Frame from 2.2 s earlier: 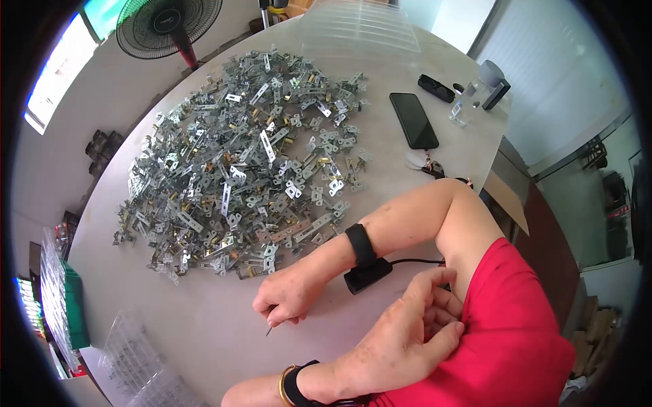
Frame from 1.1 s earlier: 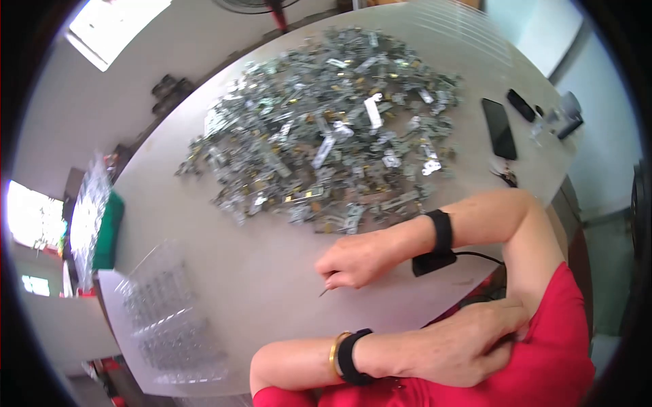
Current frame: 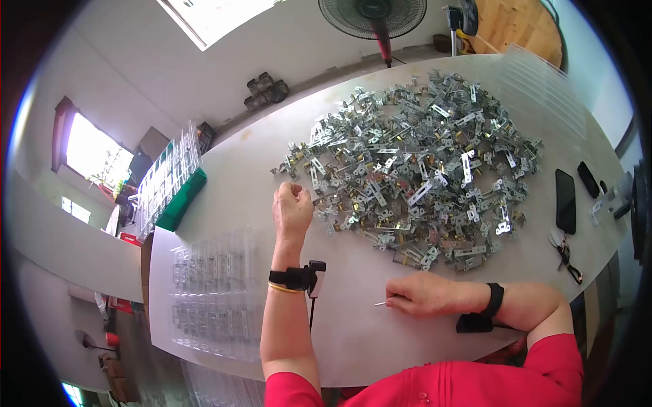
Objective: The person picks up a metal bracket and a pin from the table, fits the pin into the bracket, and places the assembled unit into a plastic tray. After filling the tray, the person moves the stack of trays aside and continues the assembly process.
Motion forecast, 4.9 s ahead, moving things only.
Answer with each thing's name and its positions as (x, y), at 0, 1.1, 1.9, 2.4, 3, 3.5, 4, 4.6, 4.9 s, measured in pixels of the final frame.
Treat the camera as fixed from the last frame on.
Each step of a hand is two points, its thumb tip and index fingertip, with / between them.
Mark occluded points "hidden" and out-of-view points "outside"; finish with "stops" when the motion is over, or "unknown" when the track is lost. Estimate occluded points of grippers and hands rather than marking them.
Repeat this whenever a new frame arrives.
thin metal pin: (381, 303) (381, 306) (374, 236) (375, 239) hidden hidden (376, 230) (377, 239) (377, 241)
metal hinge bracket: hidden (312, 177) (361, 247) (361, 255) (372, 248) (368, 254) (353, 258) (357, 253) (357, 254)
left hand: (303, 190)/(298, 191) (315, 184)/(314, 185) (350, 235)/(364, 223) (358, 237)/(372, 236) (372, 246)/(377, 240) (379, 256)/(382, 240) (350, 238)/(363, 234) stops
right hand: (389, 305)/(394, 301) (388, 307)/(394, 301) (383, 241)/(385, 241) (385, 243)/(385, 237) (387, 252)/(383, 238) (385, 253)/(387, 252) (386, 237)/(389, 238) (387, 244)/(388, 241) (388, 245)/(389, 242)

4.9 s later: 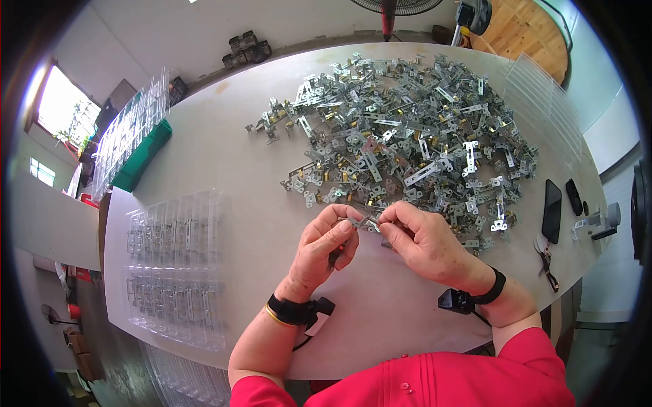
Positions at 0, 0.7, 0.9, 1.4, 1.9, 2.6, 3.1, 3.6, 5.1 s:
metal hinge bracket: (349, 235) (369, 229) (372, 234) (383, 250) (356, 251) (349, 216) (362, 238) (361, 244) (352, 245)
left hand: (347, 219)/(359, 216) (360, 228)/(361, 218) (368, 233)/(367, 212) (384, 252)/(385, 219) (361, 225)/(374, 212) (335, 218)/(352, 192) (349, 225)/(372, 222) (355, 225)/(373, 230) (343, 221)/(366, 230)
right hand: (387, 229)/(387, 225) (391, 227)/(382, 220) (389, 228)/(377, 227) (387, 228)/(391, 232) (385, 244)/(384, 241) (394, 209)/(386, 213) (395, 221)/(390, 218) (391, 228)/(383, 224) (395, 222)/(392, 216)

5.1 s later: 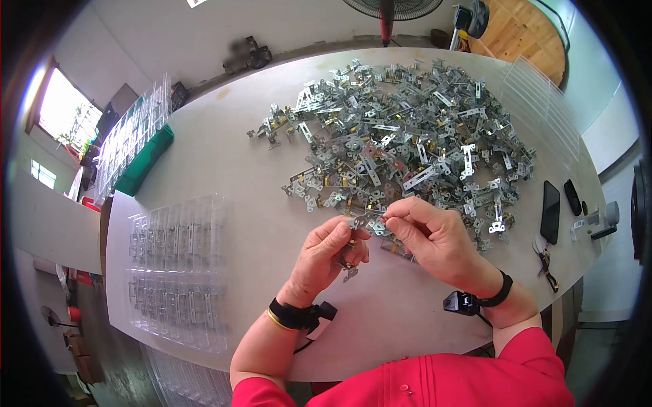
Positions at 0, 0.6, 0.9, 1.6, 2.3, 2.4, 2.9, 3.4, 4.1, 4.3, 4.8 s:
thin metal pin: (380, 216) (380, 225) hidden hidden (390, 215) (394, 209) (397, 196) (383, 221) (383, 222) (385, 221) (402, 194)
metal hinge bracket: (351, 247) (360, 247) (371, 251) (390, 250) (377, 246) (380, 239) (381, 240) (372, 216) (376, 219) (376, 219) (385, 219)
left hand: (343, 225)/(365, 233) (354, 232)/(372, 239) (370, 242)/(380, 249) (391, 263)/(390, 251) (357, 227)/(368, 223) (356, 226)/(371, 225) (379, 248)/(389, 248) (370, 238)/(373, 232) (373, 239)/(365, 227) (373, 240)/(364, 227) (373, 246)/(369, 234)
right hand: (394, 224)/(391, 218) (392, 228)/(388, 219) (394, 226)/(382, 231) (393, 229)/(390, 226) (398, 218)/(399, 218) (403, 211)/(403, 211) (411, 196)/(411, 193) (398, 227)/(400, 222) (393, 231)/(399, 226) (394, 230)/(400, 226) (417, 201)/(418, 196)

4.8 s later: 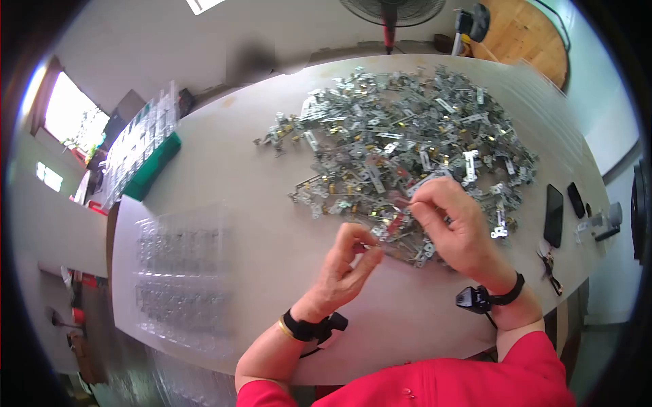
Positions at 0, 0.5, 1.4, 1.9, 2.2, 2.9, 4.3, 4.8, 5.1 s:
thin metal pin: (403, 201) (403, 205) (402, 212) (371, 293) (375, 308) stops
metal hinge bracket: (388, 226) (401, 237) (381, 220) (363, 220) (318, 218) (212, 239) stops
left hand: (377, 252)/(372, 240) (387, 258)/(384, 243) (375, 238)/(366, 230) (362, 219)/(356, 214) (311, 219)/(306, 215) (204, 246)/(202, 249) (201, 255)/(196, 259) (218, 259)/(211, 262) (226, 267)/(215, 267)
right hand: (419, 208)/(419, 202) (413, 212)/(411, 214) (413, 213)/(415, 215) (385, 300)/(382, 294) (382, 312)/(381, 304) (388, 313)/(387, 304) stops

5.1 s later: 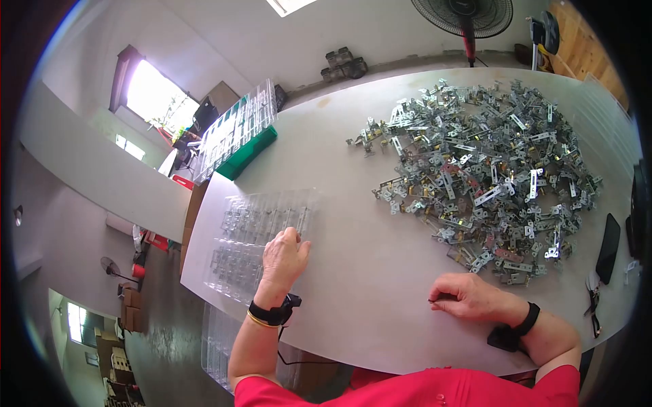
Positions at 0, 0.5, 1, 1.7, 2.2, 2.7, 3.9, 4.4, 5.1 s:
clear plastic tray: (224, 344) (224, 344) (247, 350) (240, 353) (203, 303) (237, 255) (264, 250) (265, 268) (265, 268)
clear plastic tray: hidden hidden hidden (263, 382) (264, 372) hidden hidden hidden outside
left hand: (306, 243)/(296, 242) (216, 269)/(213, 271) (225, 336)/(222, 335) (213, 346)/(214, 345) (186, 300)/(185, 297) (218, 240)/(217, 233) (243, 218)/(240, 212) (198, 251)/(193, 245) outside
right hand: (436, 308)/(436, 300) (436, 307)/(436, 300) (437, 304)/(437, 297) (437, 303)/(438, 297) (438, 305)/(438, 298) (436, 305)/(436, 298) (436, 304)/(436, 296) (436, 305)/(436, 299) (458, 288)/(459, 284)

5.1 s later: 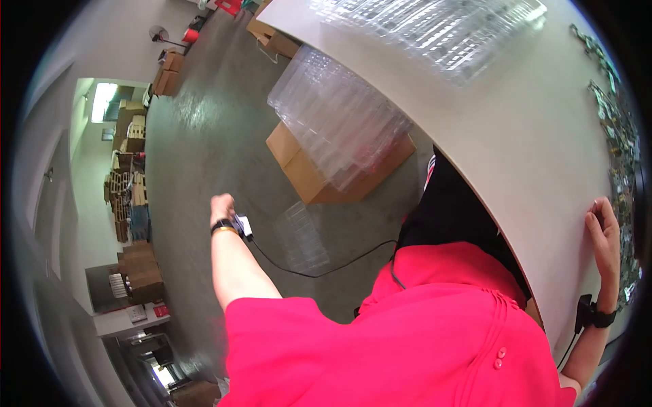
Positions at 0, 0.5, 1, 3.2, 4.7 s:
left hand: (231, 198)/(232, 202) (336, 235)/(338, 238) (349, 222)/(352, 222) (337, 244)/(337, 246) (332, 230)/(327, 237)
right hand: (589, 216)/(591, 214) (588, 219)/(591, 220) (585, 219)/(587, 222) (560, 166)/(562, 167) (541, 95)/(546, 95)

